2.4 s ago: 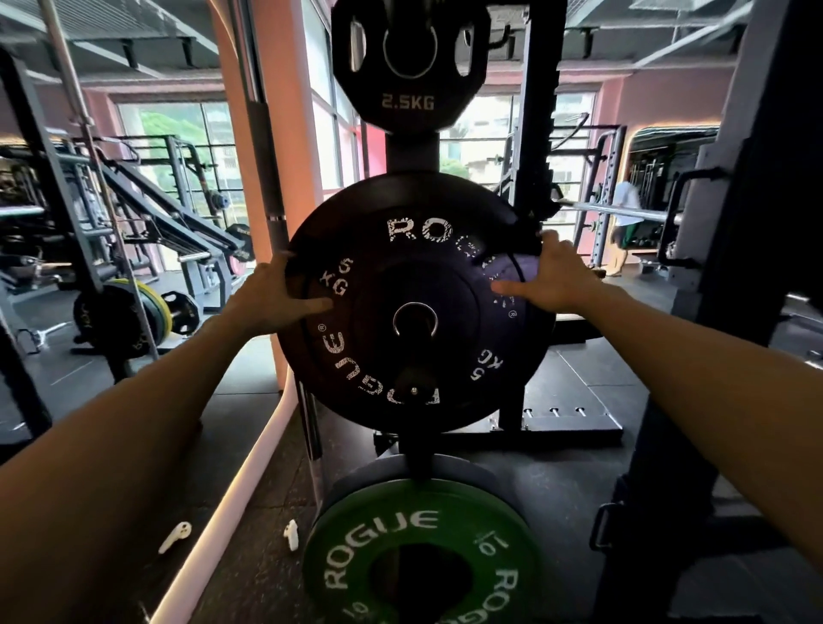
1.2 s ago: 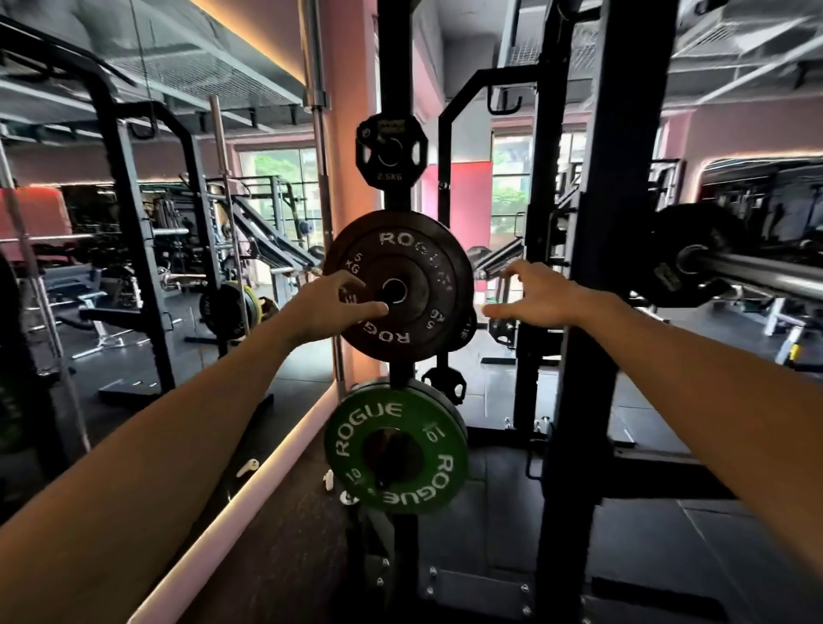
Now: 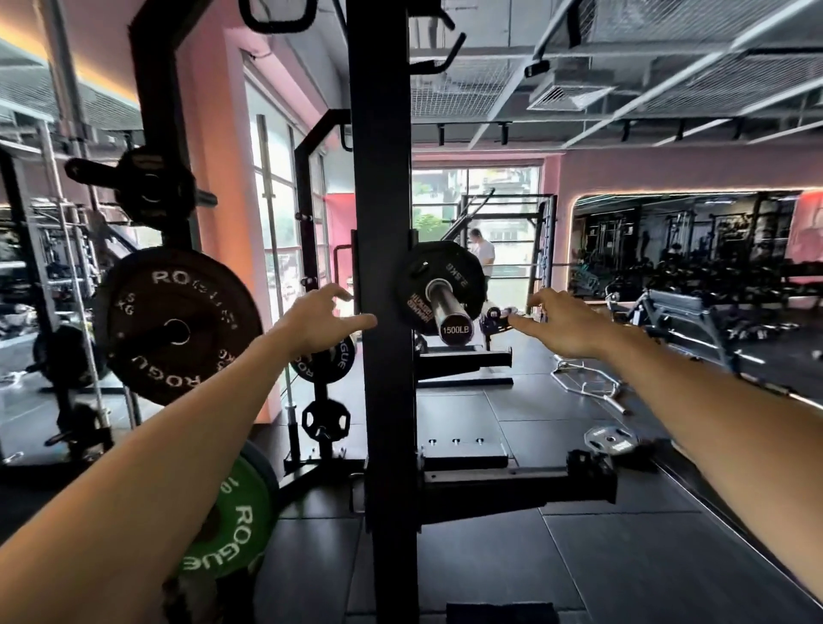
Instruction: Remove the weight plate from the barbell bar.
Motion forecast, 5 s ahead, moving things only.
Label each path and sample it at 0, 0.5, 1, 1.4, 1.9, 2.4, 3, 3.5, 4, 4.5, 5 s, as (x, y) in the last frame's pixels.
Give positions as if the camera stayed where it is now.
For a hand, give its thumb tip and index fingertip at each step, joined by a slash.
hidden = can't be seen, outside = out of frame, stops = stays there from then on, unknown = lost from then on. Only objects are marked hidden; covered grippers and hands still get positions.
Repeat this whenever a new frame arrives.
black 2.5 kg Hammer Strength plate: (438, 291) (438, 291) (439, 290) (438, 291) (443, 300) (454, 327) (345, 339) outside outside outside (20, 223)
left hand: (377, 314)/(353, 295) (409, 281)/(397, 266) (414, 284)/(399, 280) (412, 295)/(399, 277) (406, 296)/(398, 289) (399, 311)/(394, 304) (255, 309)/(250, 294) outside outside outside outside
right hand: (507, 315)/(529, 308) (484, 307)/(503, 300) (457, 305)/(473, 294) (468, 289)/(474, 271) (475, 291)/(482, 280) (503, 314)/(512, 301) (402, 316)/(418, 285) (27, 327)/(66, 305) outside outside (67, 213)/(76, 211)

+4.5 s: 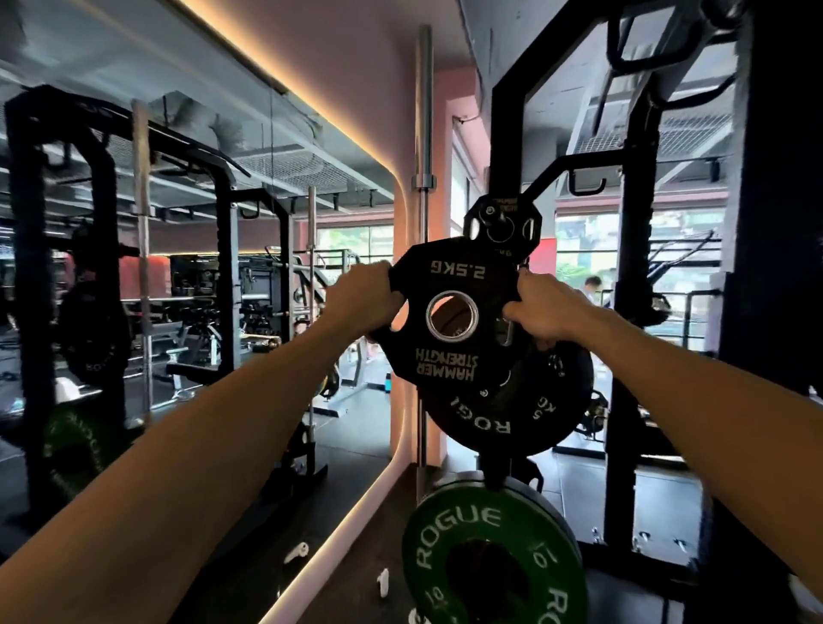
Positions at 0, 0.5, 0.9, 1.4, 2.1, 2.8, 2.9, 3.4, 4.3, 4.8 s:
black 2.5 kg Hammer Strength plate: (453, 316) (490, 258) (497, 218) (496, 216) (502, 228) stops
left hand: (395, 290)/(387, 283) (445, 238)/(440, 234) (458, 201)/(452, 200) (463, 203)/(455, 194) (477, 220)/(467, 213) (478, 285)/(467, 262) (477, 296)/(465, 274) (460, 324)/(437, 297) outside/(723, 340) outside
right hand: (503, 305)/(515, 296) (539, 249)/(549, 246) (544, 211)/(548, 218) (528, 209)/(539, 189) (533, 220)/(542, 206) (529, 282)/(545, 250) (531, 295)/(546, 263) (530, 318)/(541, 284) outside outside

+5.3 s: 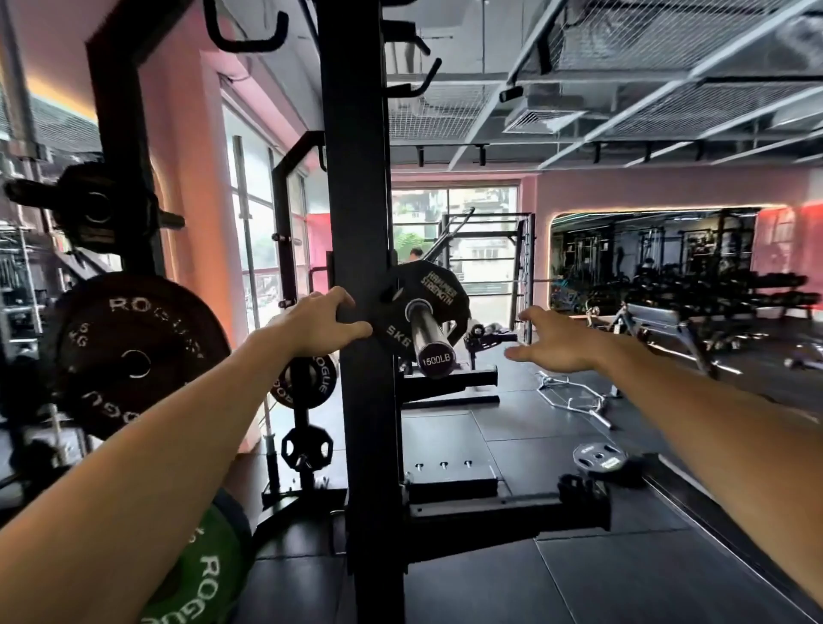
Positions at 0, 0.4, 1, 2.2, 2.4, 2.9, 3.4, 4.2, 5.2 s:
black 5 kg Hammer Strength plate: (419, 311) (419, 311) (419, 312) (436, 368) (400, 376) (97, 404) outside outside (93, 383)
left hand: (372, 324)/(353, 304) (385, 303)/(371, 285) (392, 284)/(393, 271) (352, 332)/(356, 324) (299, 332)/(301, 326) outside outside outside (48, 366)/(42, 348)
right hand: (502, 349)/(518, 313) (477, 329)/(494, 311) (457, 326)/(467, 307) (504, 353)/(501, 335) (473, 360)/(476, 344) (196, 378)/(207, 362) outside (57, 371)/(52, 358) (125, 372)/(144, 356)

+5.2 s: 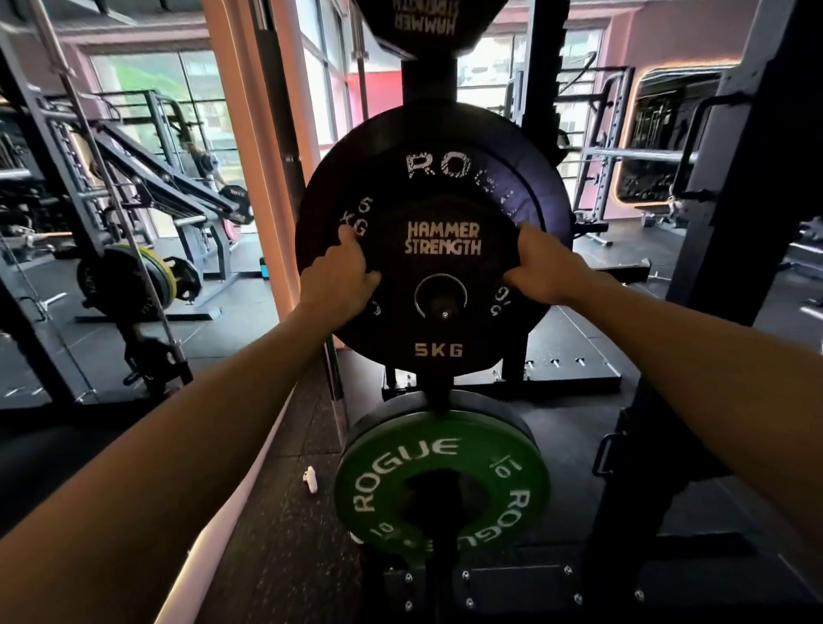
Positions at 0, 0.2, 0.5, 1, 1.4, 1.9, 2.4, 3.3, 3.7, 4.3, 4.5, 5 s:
black 5 kg Hammer Strength plate: (441, 295) (439, 285) (438, 273) stops
left hand: (377, 267)/(354, 239) (382, 258)/(352, 228) (385, 247)/(360, 218) (387, 241)/(369, 205) (404, 263)/(373, 230) (444, 277)/(393, 265) (675, 381)/(555, 337) outside outside outside outside outside
right hand: (503, 277)/(510, 252) (502, 263)/(518, 222) (497, 258)/(514, 214) (490, 255)/(510, 210) (500, 264)/(505, 219) (532, 273)/(529, 224) outside/(771, 264) outside outside outside outside outside

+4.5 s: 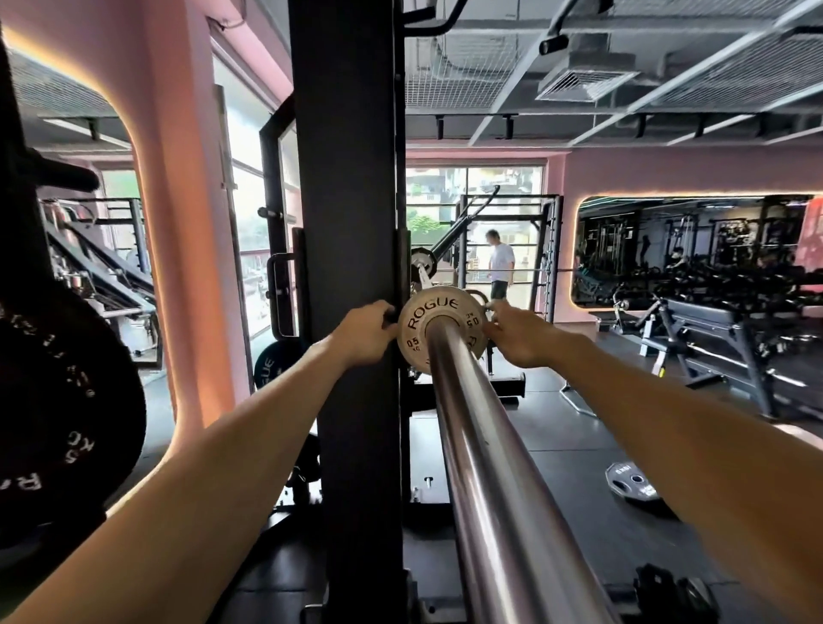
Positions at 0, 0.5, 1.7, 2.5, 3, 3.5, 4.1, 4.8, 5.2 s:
small white 0.5 kg Rogue plate: (442, 331) (448, 344) hidden hidden hidden outside outside outside outside
left hand: (400, 323)/(392, 309) (400, 339)/(400, 334) unknown

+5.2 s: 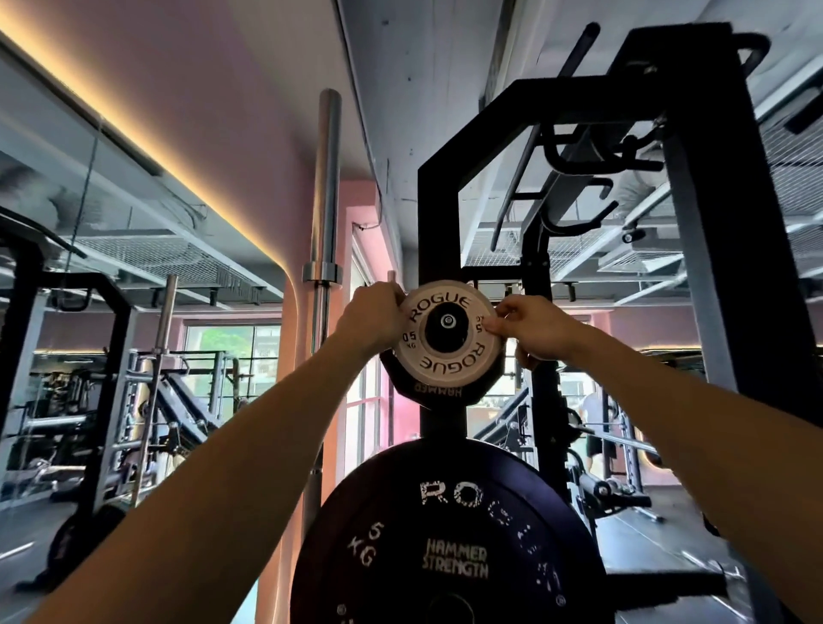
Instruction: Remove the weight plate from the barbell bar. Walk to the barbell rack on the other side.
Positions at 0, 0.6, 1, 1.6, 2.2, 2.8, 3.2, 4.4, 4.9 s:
small white 0.5 kg Rogue plate: (446, 332) (444, 344) (445, 345) (449, 349) hidden hidden hidden hidden hidden
left hand: (405, 305)/(402, 310) (407, 323)/(398, 317) (406, 336)/(400, 328) outside/(592, 600) unknown
right hand: (485, 321)/(492, 326) (474, 335)/(489, 353) (473, 343)/(493, 362) (691, 617)/(707, 614) unknown

